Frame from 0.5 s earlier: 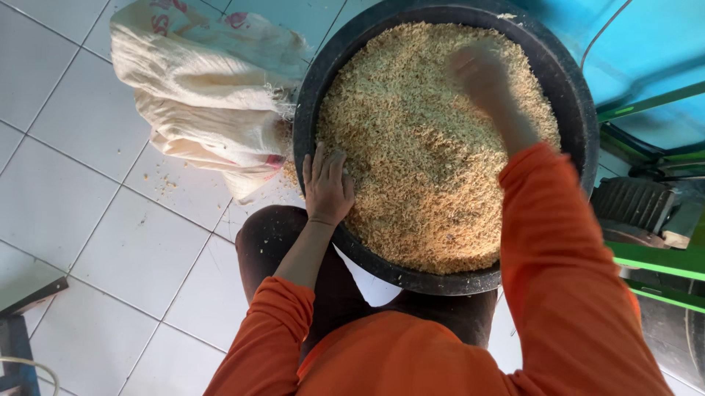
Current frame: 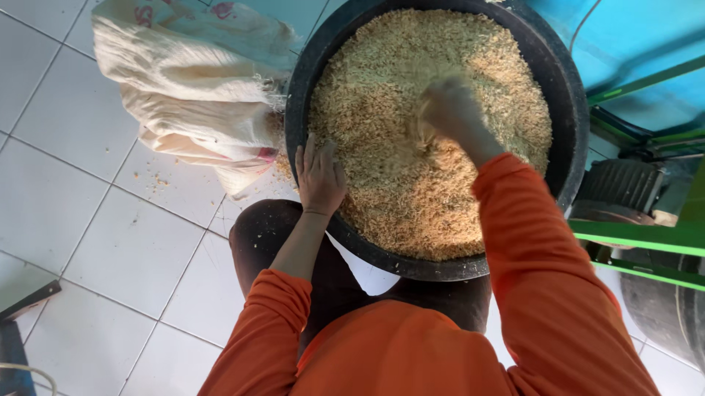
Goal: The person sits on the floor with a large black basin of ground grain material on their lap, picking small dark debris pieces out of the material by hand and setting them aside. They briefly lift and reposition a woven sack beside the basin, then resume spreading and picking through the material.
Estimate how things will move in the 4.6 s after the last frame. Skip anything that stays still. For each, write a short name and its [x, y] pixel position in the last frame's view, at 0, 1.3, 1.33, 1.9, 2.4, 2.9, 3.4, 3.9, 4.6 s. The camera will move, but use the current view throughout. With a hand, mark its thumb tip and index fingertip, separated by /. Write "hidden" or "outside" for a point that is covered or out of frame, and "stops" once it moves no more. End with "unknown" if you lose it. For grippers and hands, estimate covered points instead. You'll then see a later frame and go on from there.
ground yellow grain: [427, 134] [439, 134] [437, 136] [450, 148] [435, 149] [442, 147] [435, 148] [442, 142] [442, 142]
left hand: [336, 160]/[333, 142] [389, 223]/[421, 224] [386, 215]/[422, 219] [468, 127]/[490, 74] [401, 174]/[408, 150] [388, 171]/[392, 150] [393, 162]/[392, 151] [391, 184]/[393, 177] [405, 192]/[406, 181]
right hand: [422, 107]/[426, 98] [436, 214]/[489, 191] [435, 210]/[489, 191] [512, 120]/[515, 116] [451, 182]/[447, 187] [464, 165]/[456, 154] [432, 174]/[431, 171] [419, 211]/[418, 207] [494, 175]/[488, 171]

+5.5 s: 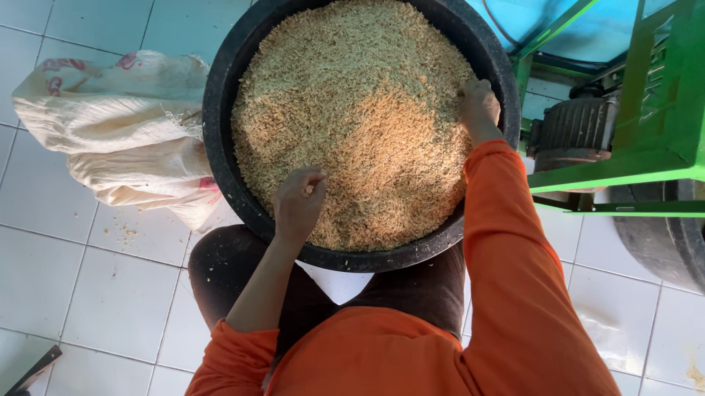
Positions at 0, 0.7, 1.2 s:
left hand: [324, 179]/[321, 175] [343, 173]/[339, 169] [381, 202]/[383, 193]
right hand: [457, 88]/[458, 85] [445, 113]/[447, 110] [392, 200]/[383, 198]

